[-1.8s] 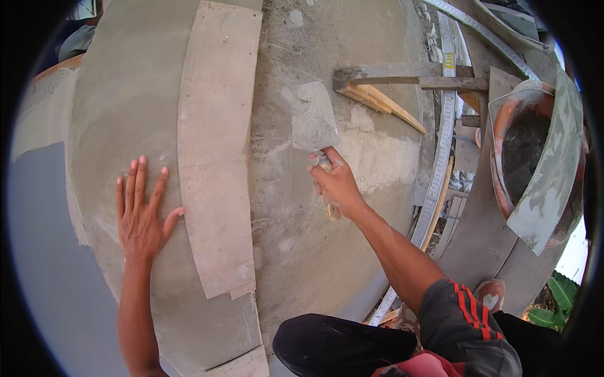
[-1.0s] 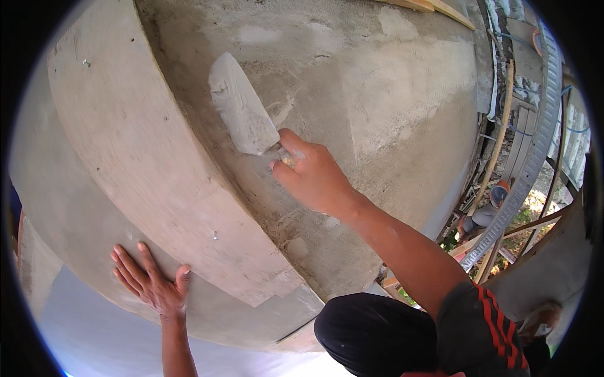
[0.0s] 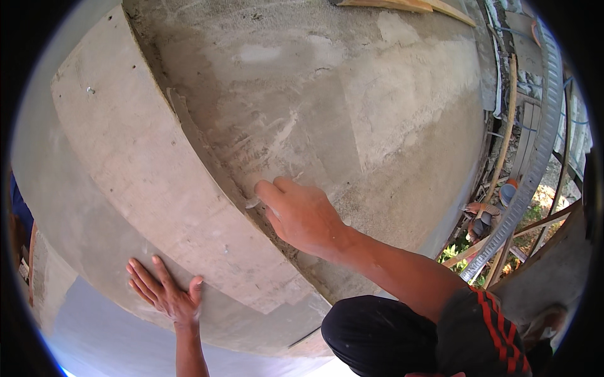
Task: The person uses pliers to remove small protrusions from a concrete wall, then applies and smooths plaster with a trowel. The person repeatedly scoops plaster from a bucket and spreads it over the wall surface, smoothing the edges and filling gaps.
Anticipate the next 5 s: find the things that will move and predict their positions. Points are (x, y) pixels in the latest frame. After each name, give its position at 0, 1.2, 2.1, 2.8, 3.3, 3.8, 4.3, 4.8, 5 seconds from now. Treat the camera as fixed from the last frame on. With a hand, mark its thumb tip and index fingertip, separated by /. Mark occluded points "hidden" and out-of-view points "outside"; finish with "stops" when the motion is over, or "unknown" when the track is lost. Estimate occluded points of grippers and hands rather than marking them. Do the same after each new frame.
pointed steel trowel with wooden handle: (213, 162) (194, 137) (187, 126) (206, 148) (249, 200) (349, 207) hidden hidden hidden
right hand: (273, 211)/(269, 198) (236, 157)/(237, 144) (231, 152)/(230, 139) (253, 169)/(253, 158) (285, 226)/(284, 219) (355, 249)/(359, 237) unknown

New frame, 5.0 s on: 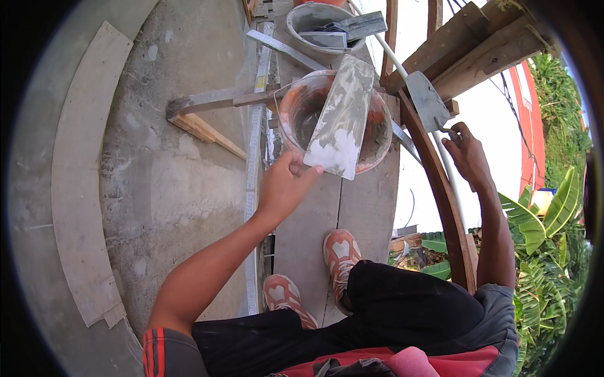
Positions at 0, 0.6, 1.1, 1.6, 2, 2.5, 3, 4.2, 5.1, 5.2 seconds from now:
pointed steel trowel with wooden handle: (430, 107) (385, 99) (355, 113) (350, 127) (348, 122) (365, 127) (343, 135) (411, 75) (367, 126) (370, 129)
rectangular plaster-stained hawk board: (342, 117) (311, 88) (316, 87) (320, 97) (320, 96) (317, 91) (321, 84) (336, 86) (329, 99) (327, 99)
left hand: (319, 170)/(303, 166) (259, 94)/(259, 94) (273, 104)/(273, 105) (279, 117)/(280, 117) (278, 117)/(280, 116) (274, 109)/(276, 108) (272, 106)/(275, 105) (279, 111)/(281, 110) (267, 130)/(267, 130) (265, 129)/(265, 129)
right hand: (448, 139)/(453, 132) (413, 109)/(421, 106) (371, 116)/(372, 115) (369, 138)/(373, 135) (362, 134)/(360, 123) (392, 130)/(390, 119) (365, 127)/(362, 120) (418, 121)/(423, 112) (403, 151)/(398, 146) (405, 153)/(402, 148)

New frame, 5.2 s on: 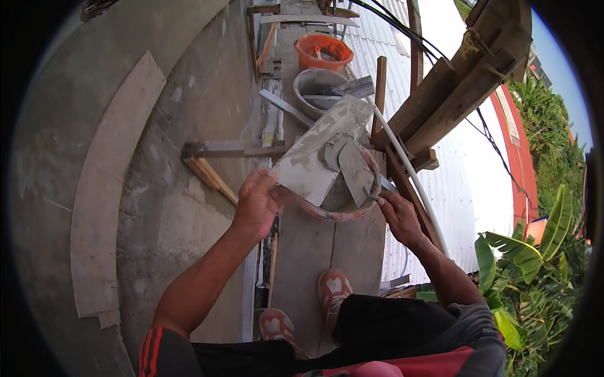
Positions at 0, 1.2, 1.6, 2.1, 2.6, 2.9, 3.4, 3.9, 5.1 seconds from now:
pointed steel trowel with wooden handle: (357, 176) (363, 200) (406, 168) (388, 151) (210, 137) (180, 159) (155, 183) (137, 171) (137, 139)
rectangular plaster-stained hawk board: (322, 149) (342, 151) (347, 170) (339, 170) stops
left hand: (273, 173)/(273, 172) (308, 172)/(306, 171) (318, 196)/(316, 196) (321, 207)/(320, 213) (139, 192)/(137, 182) (71, 178)/(73, 160) (73, 208)/(71, 160) (64, 215)/(59, 163) (61, 219)/(54, 170)
right hand: (385, 193)/(383, 191) (386, 212)/(372, 233) (416, 189)/(400, 204) (395, 191)/(386, 194) (228, 206)/(224, 194) (179, 210)/(180, 199) (154, 215)/(153, 207) (139, 201)/(139, 195) (134, 173)/(138, 170)

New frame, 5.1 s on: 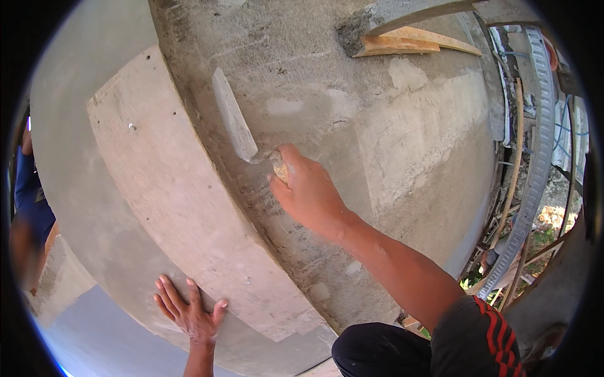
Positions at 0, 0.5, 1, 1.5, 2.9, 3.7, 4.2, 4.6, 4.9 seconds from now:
pointed steel trowel with wooden handle: (239, 127) (215, 134) (228, 124) (205, 141) (332, 242) hidden hidden hidden hidden
right hand: (273, 182)/(280, 161) (256, 174)/(262, 155) (264, 176)/(273, 157) (257, 178)/(263, 166) (338, 284)/(350, 264) unknown

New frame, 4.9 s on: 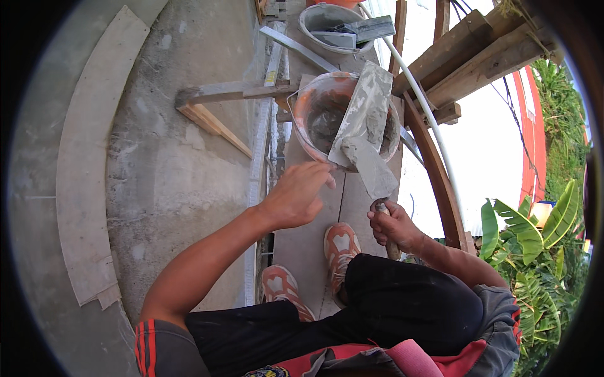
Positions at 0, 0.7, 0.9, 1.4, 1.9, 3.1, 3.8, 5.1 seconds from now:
pointed steel trowel with wooden handle: (375, 174) (354, 122) (291, 74) (171, 89) (147, 98) (124, 96) (108, 111) (128, 72)
left hand: (313, 197)/(327, 184) (141, 176)/(146, 165) (94, 162)/(98, 151) (68, 148)/(73, 116) (62, 162)/(59, 119) (61, 165)/(56, 124) (61, 164)/(57, 123) unknown
right hand: (369, 214)/(375, 215) (357, 180)/(362, 181) (282, 144)/(289, 141) (158, 132)/(160, 126) (140, 128)/(144, 125) (130, 125)/(134, 123) (117, 140)/(122, 137) (125, 105)/(131, 104)

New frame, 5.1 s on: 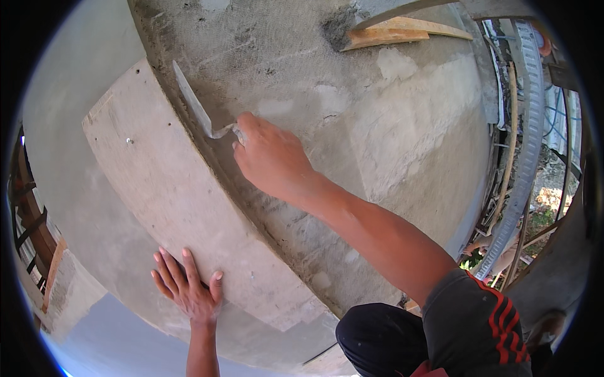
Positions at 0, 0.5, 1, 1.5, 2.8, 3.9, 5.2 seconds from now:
pointed steel trowel with wooden handle: (198, 111) (193, 130) (194, 115) (221, 174) hidden hidden (167, 317)
right hand: (240, 145)/(248, 134) (243, 154)/(243, 146) (237, 143)/(244, 127) (263, 202)/(268, 186) unknown

